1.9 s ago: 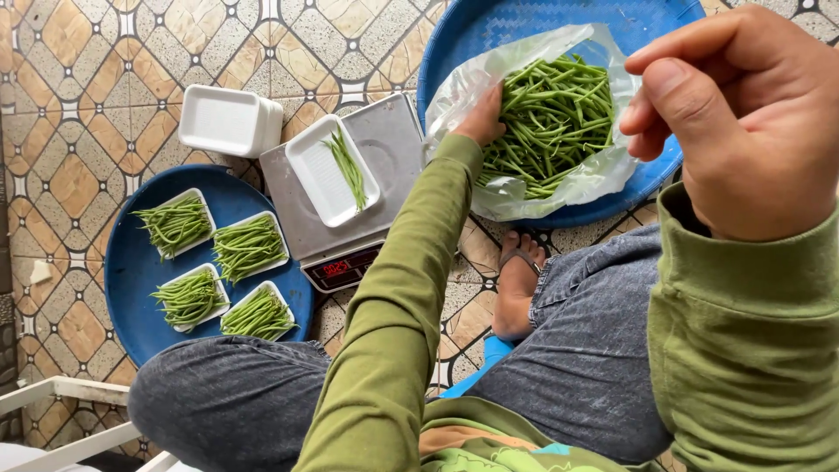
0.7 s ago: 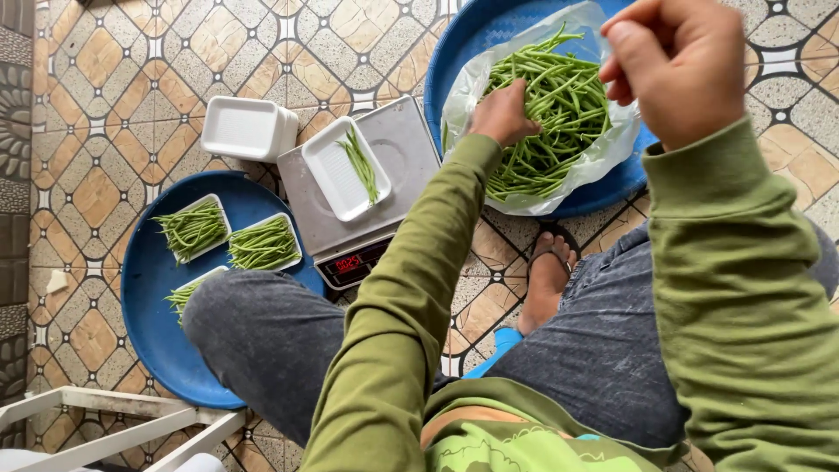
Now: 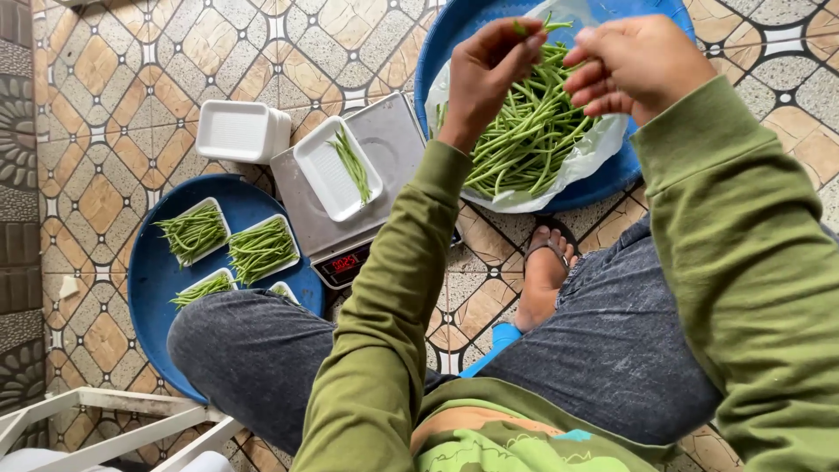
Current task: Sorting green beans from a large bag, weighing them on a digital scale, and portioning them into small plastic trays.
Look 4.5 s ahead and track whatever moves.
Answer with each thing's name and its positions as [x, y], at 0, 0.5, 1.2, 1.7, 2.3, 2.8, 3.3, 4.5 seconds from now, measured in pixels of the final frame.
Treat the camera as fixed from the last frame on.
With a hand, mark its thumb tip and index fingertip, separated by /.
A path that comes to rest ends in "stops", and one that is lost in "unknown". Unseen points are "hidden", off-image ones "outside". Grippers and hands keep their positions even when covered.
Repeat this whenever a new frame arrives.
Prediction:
bunch of green beans: [535, 28] [655, 58] [616, 68] [627, 73] [583, 82] [597, 64] [617, 77] [634, 69]
left hand: [541, 50]/[542, 32] [546, 111]/[538, 96] [580, 66]/[585, 58] [495, 133]/[495, 146] [526, 41]/[524, 56] [534, 91]/[523, 73] [535, 155]/[525, 151] [551, 94]/[547, 85]
right hand: [577, 34]/[568, 59] outside/[691, 6] [597, 20]/[577, 29] [591, 18]/[596, 38] [550, 61]/[537, 82] outside/[559, 1] outside/[661, 22] [607, 12]/[598, 23]

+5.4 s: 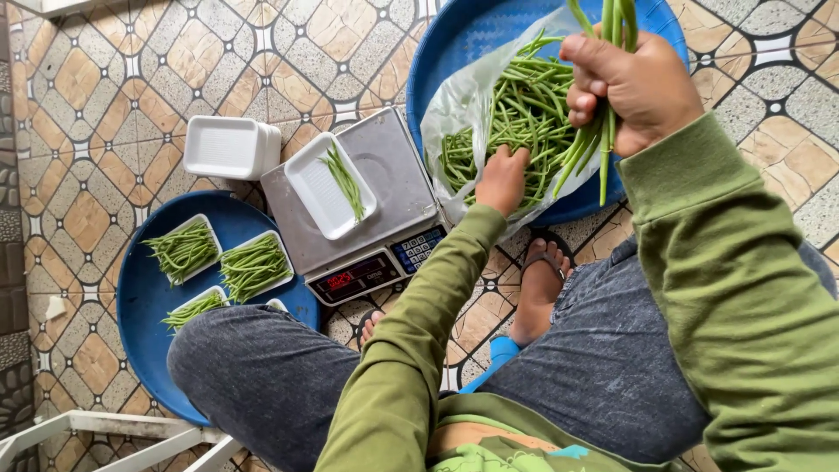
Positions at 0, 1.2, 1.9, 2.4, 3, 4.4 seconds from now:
bunch of green beans: [608, 89] [605, 69] [625, 66] [598, 83] [615, 77] [618, 80]
left hand: [515, 166]/[523, 165] [530, 114]/[543, 115] [537, 104]/[539, 103] [529, 117]/[542, 121] [524, 130]/[520, 127] [525, 162]/[524, 160]
right hand: [564, 34]/[566, 52] outside/[590, 21] [603, 11]/[591, 27] [562, 42]/[551, 53] [577, 36]/[575, 45] [595, 9]/[599, 26]

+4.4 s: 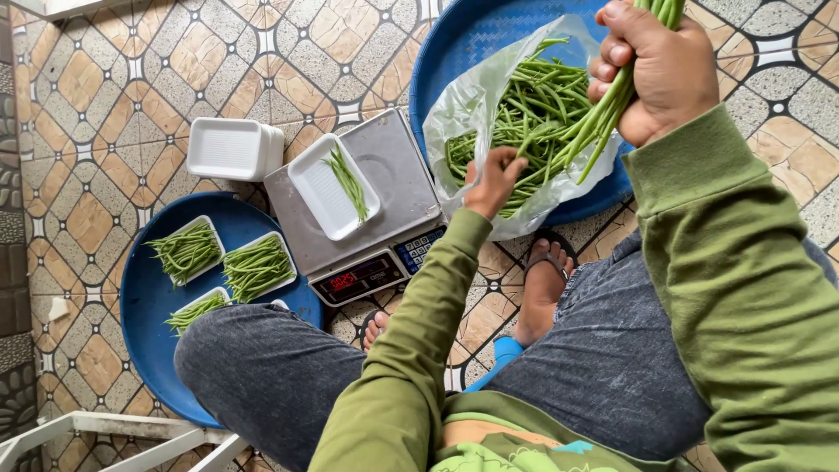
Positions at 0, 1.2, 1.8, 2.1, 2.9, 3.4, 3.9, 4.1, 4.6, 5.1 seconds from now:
bunch of green beans: [625, 79] [615, 83] [564, 118] [591, 98] [599, 91] [602, 90] [614, 77] [611, 77] [591, 94] [599, 82]
left hand: [529, 161]/[528, 159] [502, 192]/[497, 185] [526, 134]/[522, 118] [545, 157]/[546, 160] [540, 137]/[535, 115] [558, 110]/[563, 126] [522, 136]/[519, 139] [520, 96]/[523, 85] [519, 84]/[537, 67] [510, 150]/[519, 152]
right hand: [603, 7]/[607, 25] [581, 20]/[609, 42] [517, 111]/[522, 129] [543, 62]/[565, 68] [562, 44]/[571, 65] [577, 52]/[576, 52] [600, 23]/[601, 21] [582, 31]/[592, 41] [553, 65]/[557, 68] [568, 44]/[564, 41]

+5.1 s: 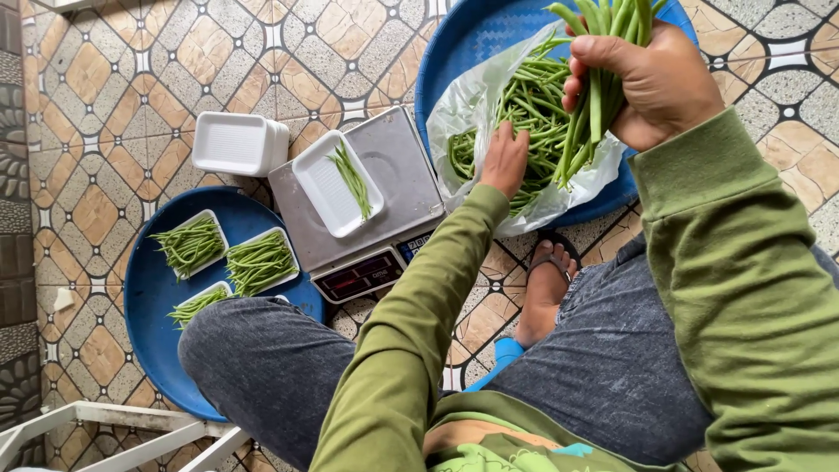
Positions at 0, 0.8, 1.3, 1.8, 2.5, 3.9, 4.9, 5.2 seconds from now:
bunch of green beans: [600, 79] [620, 65] [625, 70] [535, 159] [504, 145] [361, 180] [348, 181] [329, 177]
left hand: [511, 148]/[520, 149] [511, 136]/[502, 143] [512, 176]/[517, 186] [488, 163]/[477, 181] [401, 145]/[432, 136] [327, 202]/[357, 172] [348, 172]/[368, 168] [328, 162]/[336, 158]
right hand: [570, 39]/[566, 37] [592, 16]/[604, 19] [591, 11]/[615, 22] [508, 135]/[513, 130] [496, 132]/[494, 113] [373, 135]/[375, 127] [348, 189]/[353, 176] [322, 177]/[334, 171]

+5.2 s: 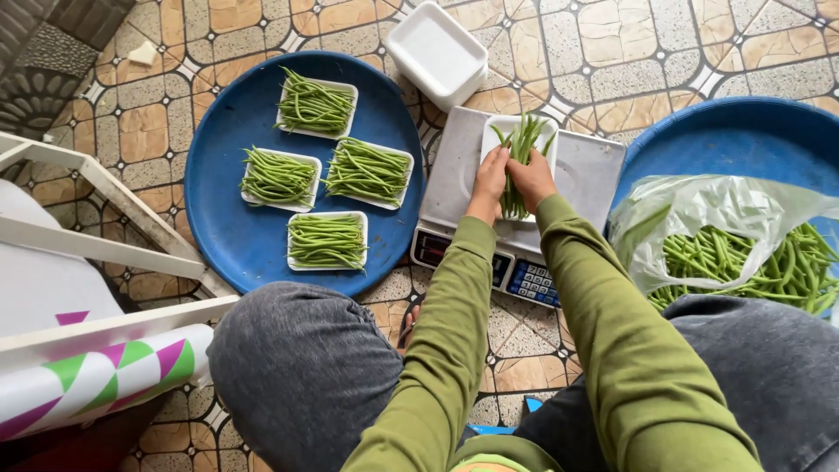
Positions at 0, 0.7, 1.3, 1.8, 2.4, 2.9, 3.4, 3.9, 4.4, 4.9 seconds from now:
bunch of green beans: hidden hidden hidden hidden hidden hidden hidden [820, 293] outside outside
left hand: [507, 144]/[508, 144] [494, 165]/[493, 154] [491, 173]/[487, 157] [664, 234]/[653, 233] [695, 280]/[715, 278] [649, 260]/[656, 234] [705, 259]/[707, 253] [821, 283]/[812, 273] [826, 267]/[834, 246] outside
right hand: [498, 154]/[507, 157] [546, 165]/[544, 159] [546, 177]/[544, 167] [674, 121]/[667, 113] outside unknown

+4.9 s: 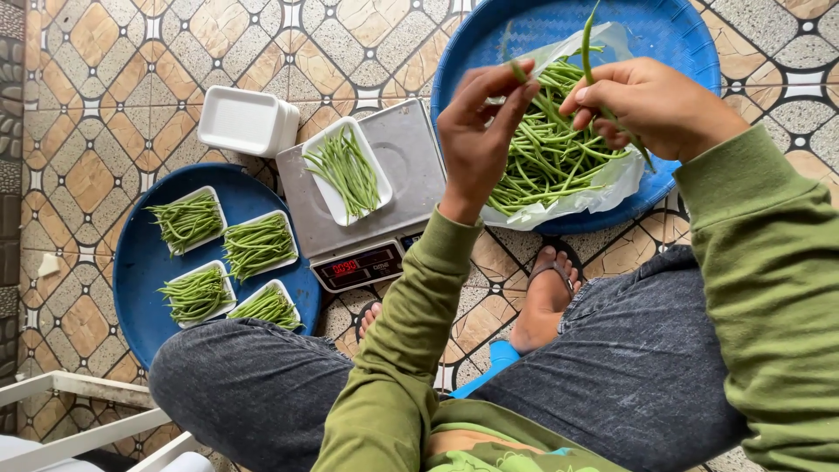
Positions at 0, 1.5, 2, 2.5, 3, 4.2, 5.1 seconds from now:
bunch of green beans: [603, 105] [652, 77] [618, 97] [660, 74] [667, 83] [642, 82] [635, 89]
left hand: [535, 92]/[529, 67] [542, 98]/[543, 94] [575, 99]/[575, 77] [534, 155]/[546, 134] [557, 91]/[553, 73] [564, 106]/[560, 104] [519, 175]/[518, 175]
right hand: [572, 98]/[565, 111] outside/[620, 46] [582, 74]/[569, 88] [618, 18]/[646, 48] [636, 16]/[643, 59] [603, 56]/[599, 72] [584, 62]/[600, 65]

